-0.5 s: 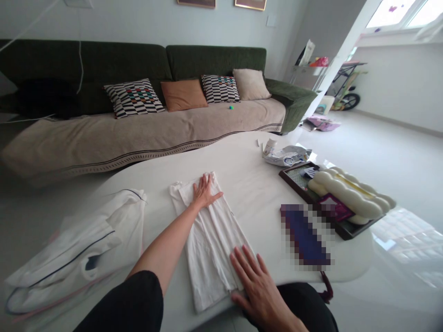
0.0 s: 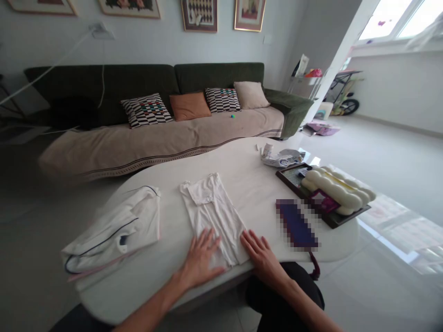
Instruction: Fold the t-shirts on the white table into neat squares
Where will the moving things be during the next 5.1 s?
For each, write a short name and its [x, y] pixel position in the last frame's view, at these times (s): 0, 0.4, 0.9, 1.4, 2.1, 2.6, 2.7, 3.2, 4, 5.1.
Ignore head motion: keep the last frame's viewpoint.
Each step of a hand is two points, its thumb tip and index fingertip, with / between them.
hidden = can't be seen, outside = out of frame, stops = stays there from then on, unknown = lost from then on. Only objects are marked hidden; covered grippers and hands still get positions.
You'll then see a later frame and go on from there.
white t-shirt with cartoon print: [215, 219] [210, 253] [207, 221] [208, 220] [205, 222] [206, 222] [205, 221] [207, 219] [199, 212] [212, 222]
left hand: [216, 261]/[217, 231] [176, 325]/[208, 293] [193, 200]/[192, 203] [190, 199]/[188, 194] [208, 219]/[203, 202] [204, 217]/[196, 202] [204, 217]/[196, 202] [195, 207]/[192, 199] [179, 196]/[178, 190] [214, 269]/[220, 254]
right hand: [259, 261]/[241, 240] [250, 297]/[240, 299] [221, 198]/[221, 200] [225, 197]/[224, 191] [209, 213]/[210, 200] [206, 215]/[210, 203] [204, 220]/[209, 207] [204, 225]/[209, 210] [222, 190]/[218, 186] [233, 220]/[229, 215]

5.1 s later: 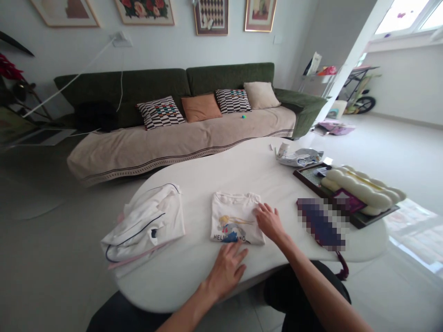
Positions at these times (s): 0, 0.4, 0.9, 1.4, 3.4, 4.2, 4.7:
white t-shirt with cartoon print: [237, 218] [239, 215] [255, 179] [265, 169] stops
white number 7 jersey with navy trim: [142, 222] [142, 222] [142, 222] [142, 222] [194, 222] [280, 207] [225, 201]
left hand: [243, 263]/[247, 248] [212, 252]/[219, 244] [208, 251]/[214, 241] [208, 252]/[214, 242] [138, 159]/[145, 174] [192, 234]/[186, 235] [287, 288]/[286, 288]
right hand: [256, 216]/[251, 212] [224, 240]/[227, 221] [251, 192]/[251, 182] [258, 180]/[258, 173] [272, 197]/[266, 193] unknown

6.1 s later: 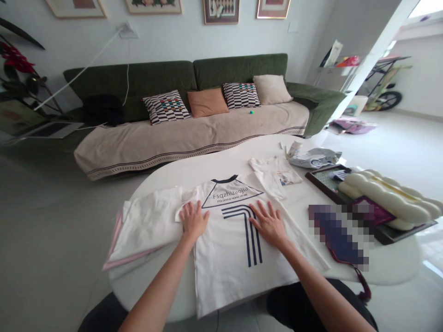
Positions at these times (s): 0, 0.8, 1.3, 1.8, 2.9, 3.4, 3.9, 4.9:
white number 7 jersey with navy trim: [244, 235] [242, 224] [245, 230] [245, 233] [254, 232] [253, 231] [260, 229] [244, 235]
left hand: [208, 212]/[201, 202] [216, 196]/[212, 186] [178, 193]/[175, 189] [171, 191]/[171, 189] [225, 206]/[221, 195] [231, 204]/[226, 192] [287, 194]/[282, 190] unknown
right hand: [252, 219]/[252, 205] [248, 210]/[250, 198] [196, 317]/[194, 275] [216, 300]/[210, 297] [257, 284]/[250, 280] [250, 264]/[246, 243] [311, 250]/[310, 247] [281, 290]/[264, 263]

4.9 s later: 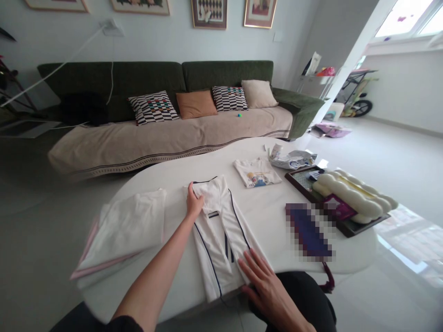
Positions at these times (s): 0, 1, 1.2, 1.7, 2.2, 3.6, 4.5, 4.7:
white number 7 jersey with navy trim: [223, 235] [224, 226] [221, 229] [207, 281] [209, 226] [200, 259] [180, 275] [173, 245]
right hand: [255, 287]/[240, 262] [245, 300]/[242, 260] [266, 293]/[251, 258] [264, 330]/outside [229, 203]/[226, 200] [210, 237]/[213, 216] [205, 229]/[200, 228] [211, 214]/[210, 208]

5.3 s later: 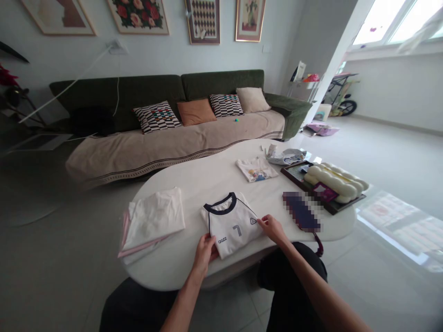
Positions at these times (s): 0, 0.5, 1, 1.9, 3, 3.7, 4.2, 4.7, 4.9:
white number 7 jersey with navy trim: [232, 224] [233, 220] [257, 163] [259, 164] [258, 169] stops
white t-shirt with pink print: [154, 218] [154, 218] [154, 218] [154, 218] [163, 219] [161, 219] [164, 254] [160, 264] [169, 261]
left hand: [217, 237]/[213, 234] [217, 228]/[216, 219] [245, 163]/[241, 155] [210, 201]/[209, 194] [159, 200]/[161, 194] [170, 218]/[172, 218] [179, 309]/[181, 313] unknown
right hand: [259, 220]/[261, 221] [252, 218]/[248, 217] [271, 161]/[268, 157] [250, 178]/[249, 173] [234, 235]/[231, 221] [234, 236]/[232, 222] [212, 257]/[211, 245] [195, 290]/[198, 288] [211, 245]/[215, 246]

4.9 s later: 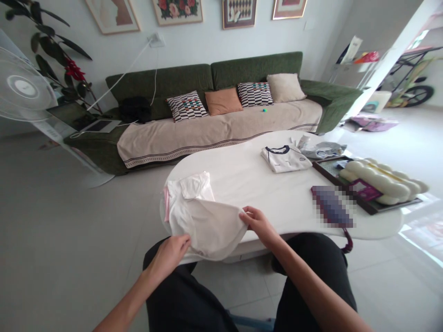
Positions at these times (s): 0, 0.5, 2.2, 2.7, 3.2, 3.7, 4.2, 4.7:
white t-shirt with pink print: [202, 221] [199, 210] [176, 94] [235, 198] [236, 114] [245, 198] [244, 195] [240, 199]
left hand: [191, 245]/[192, 245] [179, 238]/[187, 232] unknown
right hand: [239, 213]/[241, 216] [248, 198]/[246, 195] outside unknown

